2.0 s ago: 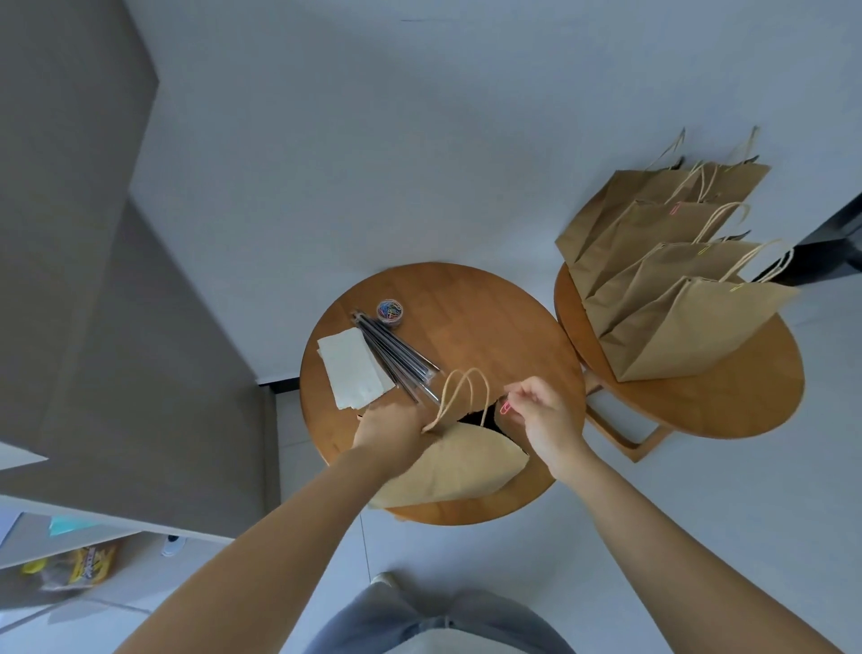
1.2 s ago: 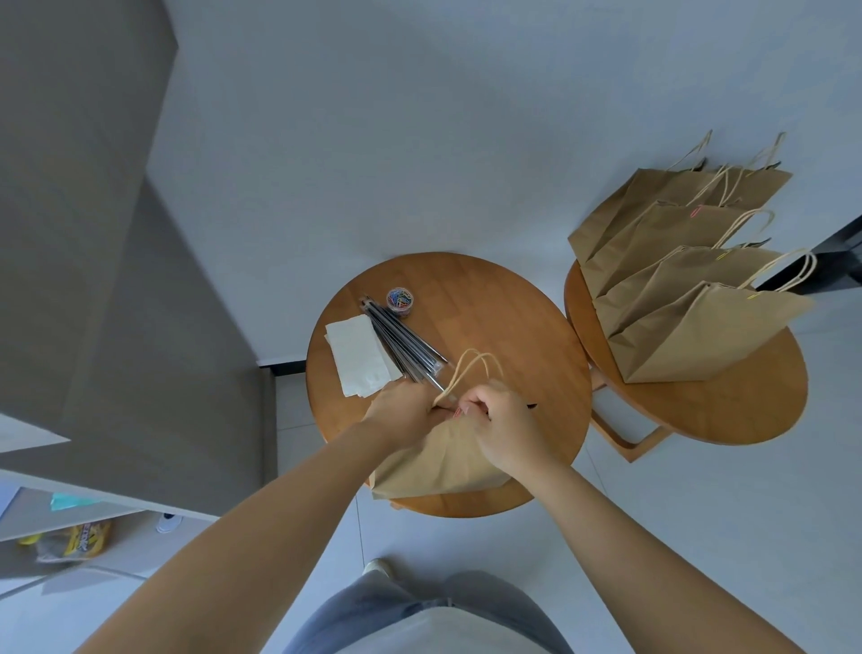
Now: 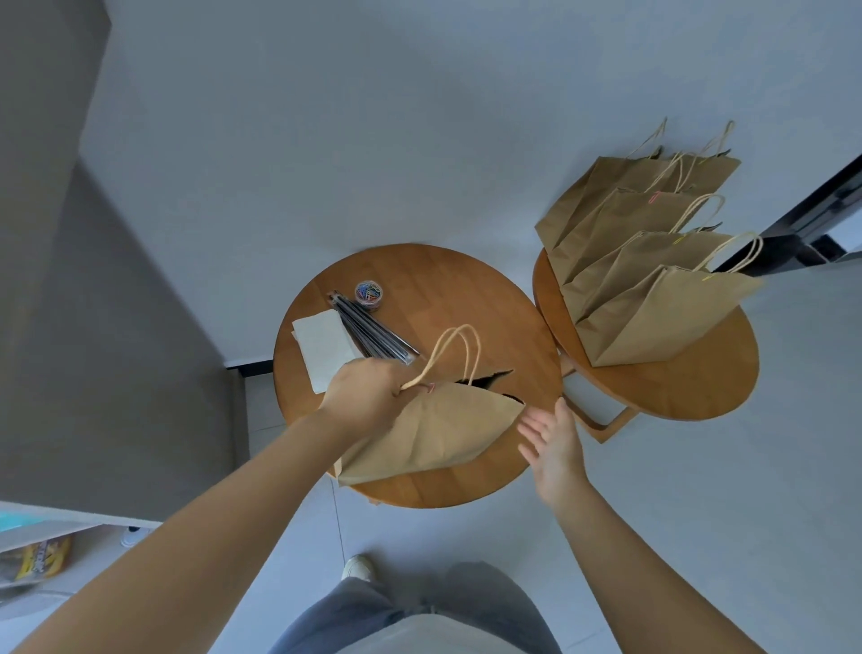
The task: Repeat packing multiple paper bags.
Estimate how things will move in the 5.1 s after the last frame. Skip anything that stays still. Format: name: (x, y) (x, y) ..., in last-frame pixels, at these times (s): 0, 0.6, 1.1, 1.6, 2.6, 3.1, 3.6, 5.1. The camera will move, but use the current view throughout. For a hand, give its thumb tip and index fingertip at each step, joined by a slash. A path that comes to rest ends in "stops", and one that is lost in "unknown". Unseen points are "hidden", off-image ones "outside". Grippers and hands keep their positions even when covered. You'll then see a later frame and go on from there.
brown paper bag: (434, 429) (601, 463) (807, 439) outside (777, 218) (733, 211) (790, 197) hidden
red paper clip: (529, 407) (623, 412) (849, 392) outside (777, 201) (722, 195) hidden hidden
left hand: (423, 379)/(428, 381) (625, 408)/(608, 406) (744, 386)/(719, 400) (856, 325)/outside (734, 195)/(722, 206) (696, 198)/(690, 202) (771, 190)/(749, 164) (228, 554)/outside
right hand: (556, 399)/(523, 404) (649, 430)/(681, 440) outside outside (791, 202)/(818, 203) (740, 191)/(727, 197) (774, 203)/(759, 184) (272, 496)/(129, 460)

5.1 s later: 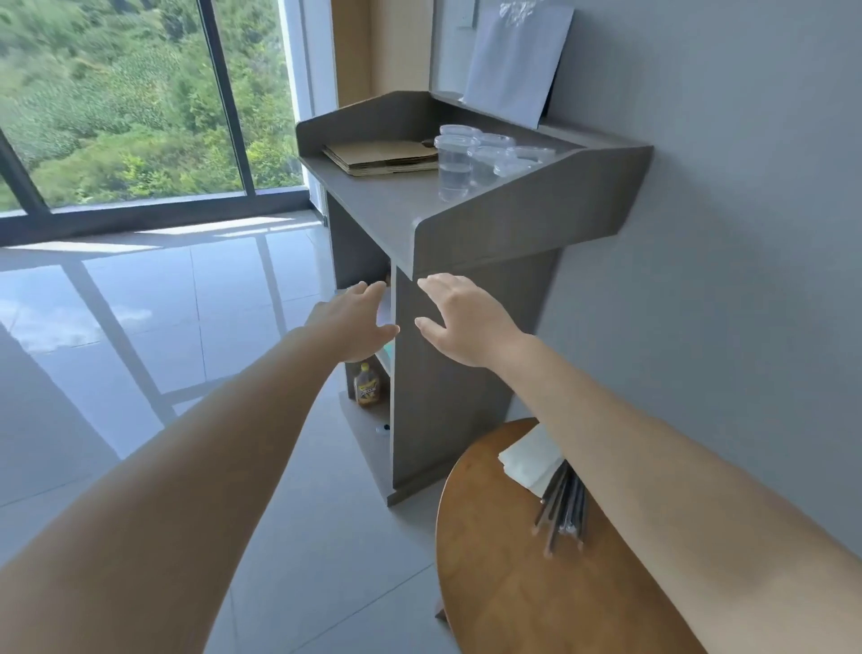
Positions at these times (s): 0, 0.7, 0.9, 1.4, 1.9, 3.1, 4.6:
brown paper bag: (381, 151) (381, 151) (381, 151) (379, 149) (374, 141) (364, 177) (224, 405)
left hand: (400, 321)/(385, 278) (329, 207)/(328, 195) (340, 183)/(338, 179) (372, 166)/(364, 160) (369, 149)/(368, 154) (336, 142)/(344, 133) (226, 389)/(242, 416)
right hand: (421, 313)/(422, 276) (341, 209)/(355, 206) (353, 188)/(366, 185) (373, 175)/(381, 175) (385, 148)/(381, 157) (389, 157)/(404, 151) (233, 400)/(206, 400)

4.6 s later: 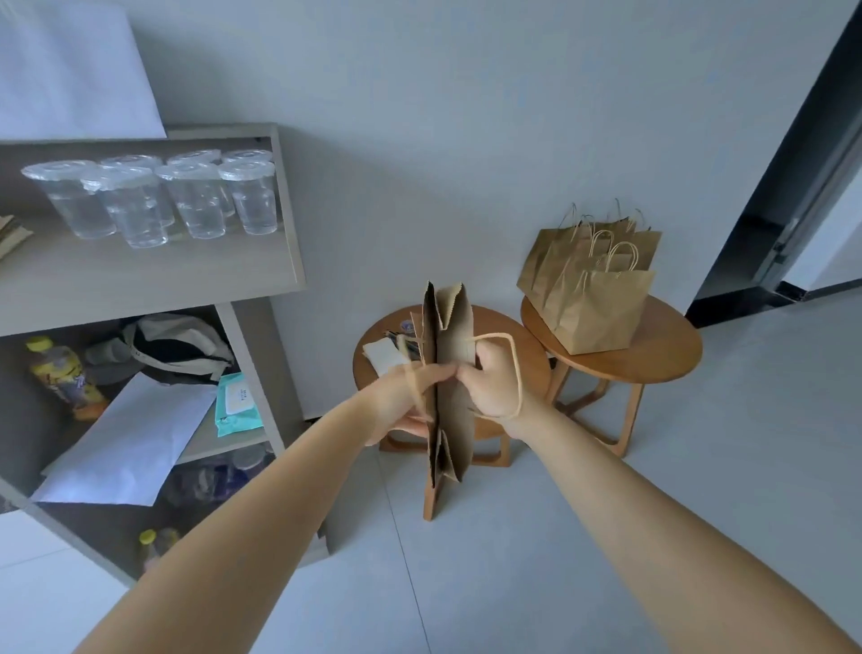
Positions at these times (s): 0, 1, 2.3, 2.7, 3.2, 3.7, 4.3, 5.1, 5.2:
brown paper bag: (447, 391) (427, 368) (466, 305) stops
clear lidded plastic cup of water: (135, 206) (135, 206) (135, 206) (135, 206) (123, 200) (125, 206) (146, 227) (441, 308) (463, 309)
left hand: (452, 368)/(457, 382) (408, 334)/(406, 340) (363, 208)/(353, 206) (232, 172)/(216, 162) (150, 204)/(90, 191) (150, 209)/(121, 198) (187, 233)/(141, 222) (467, 333)/(454, 298) (491, 341)/(476, 298)
right hand: (457, 369)/(460, 380) (468, 325)/(483, 313) (375, 207)/(366, 202) (266, 162)/(255, 156) (128, 177)/(121, 167) (115, 193)/(114, 179) (125, 211)/(138, 200) (436, 322)/(431, 265) (456, 323)/(455, 270)

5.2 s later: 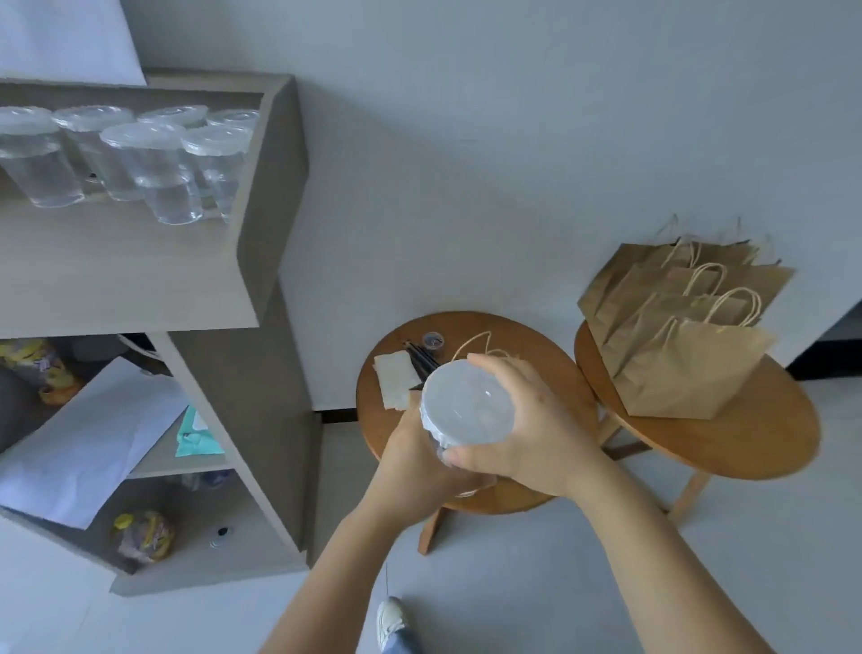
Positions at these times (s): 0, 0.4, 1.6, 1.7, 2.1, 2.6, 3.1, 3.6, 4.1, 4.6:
brown paper bag: (492, 371) (468, 422) (471, 417) (471, 418) (473, 427) (469, 436) stops
clear lidded plastic cup of water: (466, 409) (543, 388) (492, 395) (481, 399) (468, 430) (472, 423) stops
white paper napkin: (396, 379) (396, 379) (396, 379) (396, 379) (396, 379) (396, 379) (396, 379) (396, 379) (402, 370) (413, 349)
wrapped black straw: hidden hidden hidden hidden hidden hidden hidden hidden (420, 369) (414, 348)
left hand: (500, 472)/(489, 400) (440, 384)/(450, 372) (479, 423)/(454, 378) (482, 425)/(452, 379) (478, 429)/(438, 380) (466, 380)/(450, 361) (387, 364)/(390, 364) (394, 389)/(383, 392) (394, 376)/(392, 375) (415, 339)/(416, 350)
right hand: (440, 453)/(462, 349) (515, 418)/(554, 346) (496, 421)/(476, 361) (489, 425)/(462, 369) (474, 454)/(459, 403) (469, 350)/(473, 357) (442, 345)/(443, 349) (439, 399)/(441, 402) (428, 385)/(429, 382) (414, 358)/(420, 357)

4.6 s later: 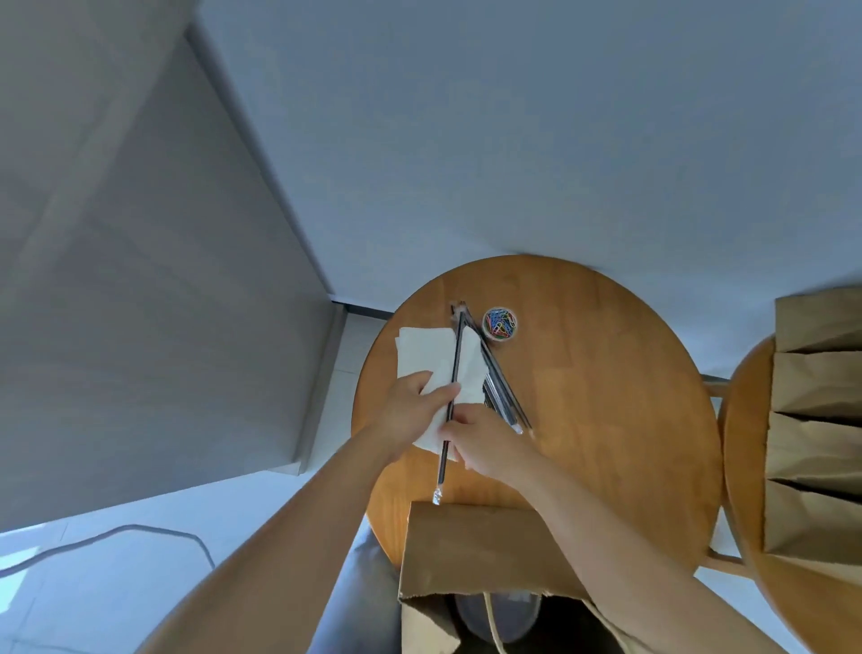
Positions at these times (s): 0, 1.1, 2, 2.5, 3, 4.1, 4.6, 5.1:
brown paper bag: (492, 580) (492, 580) (492, 580) (492, 580) (492, 580) (492, 580) (492, 580) (497, 560)
white paper napkin: (451, 391) outside (573, 617) stops
wrapped black straw: (450, 402) outside hidden hidden hidden hidden hidden hidden
blue paper clip: hidden hidden hidden hidden hidden (508, 330) (523, 378) (702, 607)
left hand: (457, 383)/(455, 393) outside/(692, 612) (465, 478)/(467, 443) (459, 359)/(464, 363) (459, 340)/(463, 351) (468, 351)/(475, 355) (489, 397)/(493, 401) outside/(494, 584)
right hand: (444, 427)/(453, 440) outside (676, 569)/(662, 553) (513, 356)/(508, 364) (499, 315)/(493, 324) (516, 322)/(516, 319) (527, 384)/(514, 375) (714, 606)/(688, 586)

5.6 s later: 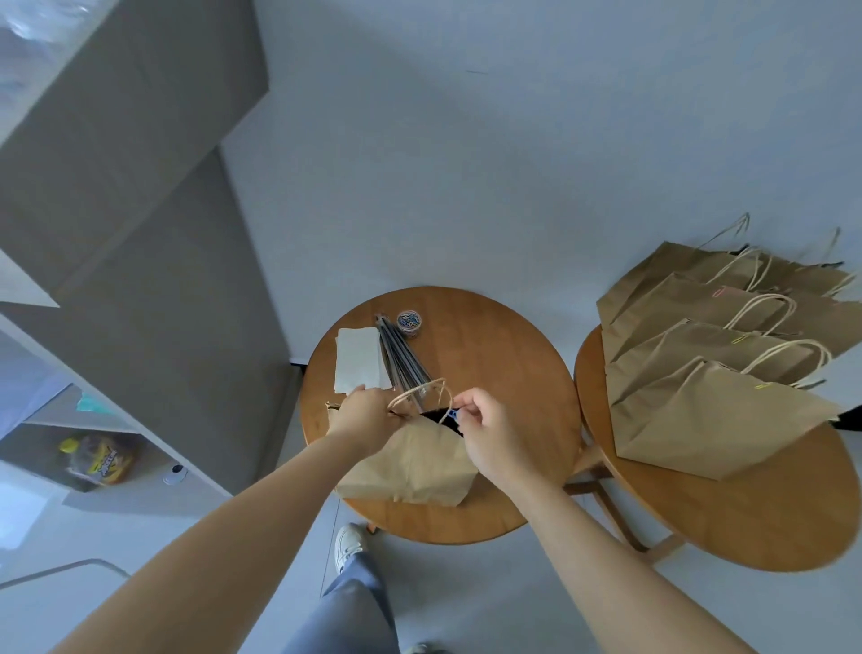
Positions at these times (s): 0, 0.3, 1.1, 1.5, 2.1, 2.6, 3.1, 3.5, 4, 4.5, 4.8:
brown paper bag: (411, 458) (407, 458) (411, 457) (396, 457) (417, 451) (443, 488) (517, 553) (690, 589) outside outside (832, 413)
blue paper clip: (453, 414) (442, 426) (408, 397) (421, 407) (444, 423) (467, 440) (572, 521) (825, 569) outside outside outside
left hand: (403, 410)/(400, 424) (405, 403)/(398, 406) (403, 403)/(405, 404) (391, 394)/(385, 403) (405, 397)/(408, 405) (455, 419)/(454, 426) (565, 515)/(555, 508) (768, 542)/(739, 532) outside outside outside/(855, 361)
right hand: (462, 409)/(449, 408) (442, 424)/(449, 422) (412, 380)/(399, 379) (409, 447)/(400, 398) (544, 428)/(522, 430) (552, 473)/(568, 450) (614, 548)/(639, 584) outside outside outside outside

